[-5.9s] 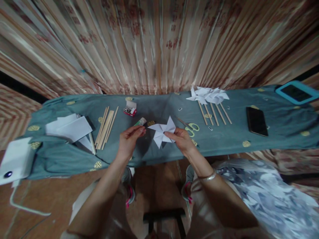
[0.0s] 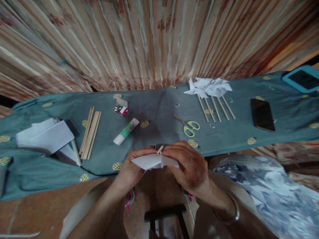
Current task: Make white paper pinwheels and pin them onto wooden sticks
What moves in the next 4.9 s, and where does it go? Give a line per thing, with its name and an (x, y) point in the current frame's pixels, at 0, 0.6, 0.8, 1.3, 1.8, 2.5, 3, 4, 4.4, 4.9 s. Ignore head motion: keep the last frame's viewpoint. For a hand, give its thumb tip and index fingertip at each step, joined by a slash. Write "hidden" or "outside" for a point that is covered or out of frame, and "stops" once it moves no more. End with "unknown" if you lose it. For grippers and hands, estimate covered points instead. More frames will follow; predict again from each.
white paper pinwheel: (156, 161) (157, 161) (157, 161) (157, 161) (161, 158) (158, 152) (154, 158) (155, 153) stops
wooden stick: (153, 159) (154, 159) (154, 160) (155, 159) (149, 169) (141, 182) (142, 191) (156, 187) stops
silver thumbtack: (161, 153) (162, 153) (162, 153) (162, 153) (160, 152) (158, 151) (154, 157) hidden hidden hidden
left hand: (157, 157)/(158, 156) (159, 158)/(158, 156) (159, 160)/(159, 157) (160, 160)/(159, 157) (158, 162)/(160, 156) (156, 161)/(156, 164) (153, 170)/(154, 168) (160, 168)/(159, 170) stops
right hand: (168, 159)/(158, 156) (169, 159)/(162, 156) (168, 160)/(162, 156) (168, 161)/(163, 157) (167, 157)/(164, 155) (158, 154)/(158, 151) (152, 163)/(155, 154) (156, 153)/(158, 150) stops

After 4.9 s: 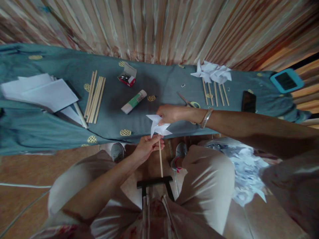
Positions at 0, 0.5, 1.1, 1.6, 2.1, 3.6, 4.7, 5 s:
white paper pinwheel: (159, 125) (158, 125) (158, 126) (158, 125) (161, 118) (166, 90) stops
wooden stick: (160, 150) (161, 150) (153, 151) (152, 151) (155, 147) (163, 116) stops
silver thumbtack: hidden hidden hidden hidden (161, 118) (166, 90) stops
left hand: (164, 136)/(163, 138) (164, 135)/(163, 138) (161, 135)/(160, 138) (160, 136)/(160, 138) (164, 130)/(163, 133) (169, 110)/(165, 110) stops
right hand: (160, 124)/(161, 123) (160, 125)/(160, 124) (160, 125)/(159, 123) (159, 125)/(160, 123) (166, 101)/(167, 106) (181, 99)/(179, 107) (173, 103)/(172, 107) (172, 105)/(172, 109)

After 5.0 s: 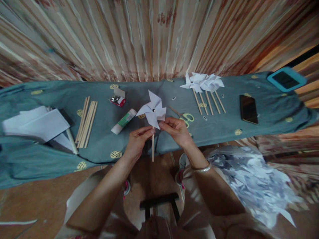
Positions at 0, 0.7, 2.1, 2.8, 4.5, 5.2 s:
white paper pinwheel: (153, 110) (151, 109) (168, 116) (167, 118) (155, 125) (154, 126)
silver thumbtack: (153, 110) (151, 109) (168, 116) (167, 118) hidden (156, 126)
left hand: (157, 130)/(154, 128) (156, 129)/(153, 128) (162, 132)/(160, 131) (164, 134)/(162, 135) (157, 125)/(156, 125) (157, 126)/(156, 125)
right hand: (158, 124)/(161, 127) (169, 117)/(172, 113) (168, 116)/(168, 114) (167, 118)/(168, 118) unknown

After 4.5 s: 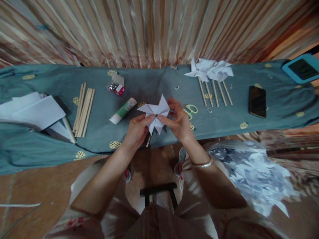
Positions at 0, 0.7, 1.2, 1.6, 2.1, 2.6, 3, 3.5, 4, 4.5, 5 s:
white paper pinwheel: (156, 115) (155, 116) (152, 112) (149, 110) (151, 112) (154, 113) (155, 113) (154, 113) (149, 110) stops
silver thumbtack: hidden (156, 117) (168, 112) (166, 114) (157, 118) (157, 117) (157, 118) (156, 118) (176, 107) (169, 110) (162, 113)
left hand: (158, 115)/(156, 115) (158, 116)/(156, 116) (153, 113)/(152, 111) (150, 111)/(149, 109) (153, 112)/(151, 112) (156, 114)/(154, 112) (157, 116)/(156, 114) (156, 115)/(154, 114) (150, 112)/(148, 111) stops

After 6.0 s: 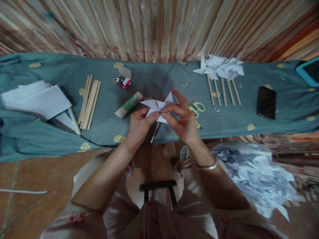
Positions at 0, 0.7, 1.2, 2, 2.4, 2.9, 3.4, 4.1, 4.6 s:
white paper pinwheel: (159, 109) (159, 110) (159, 110) (161, 109) (161, 109) (161, 111) (160, 111) (178, 104) (178, 112)
wooden stick: (159, 120) (159, 120) (159, 120) (159, 120) (159, 120) (159, 120) (159, 120) (159, 120) (162, 112)
silver thumbtack: (160, 112) (161, 113) (161, 113) (160, 111) (161, 111) (161, 112) (160, 112) (178, 104) (177, 112)
left hand: (161, 112)/(159, 113) (162, 113)/(160, 114) (162, 114)/(160, 113) (162, 111)/(160, 110) (163, 112)/(160, 111) (162, 112)/(160, 115) (161, 112)/(158, 118) (159, 109)/(161, 107) (163, 110)/(164, 107)
right hand: (162, 114)/(161, 113) (163, 114)/(163, 115) (163, 115)/(163, 115) (161, 112)/(170, 94) (161, 112)/(162, 109) (161, 112)/(161, 112) (161, 112)/(160, 110) (177, 105)/(177, 104) (179, 112)/(175, 111)

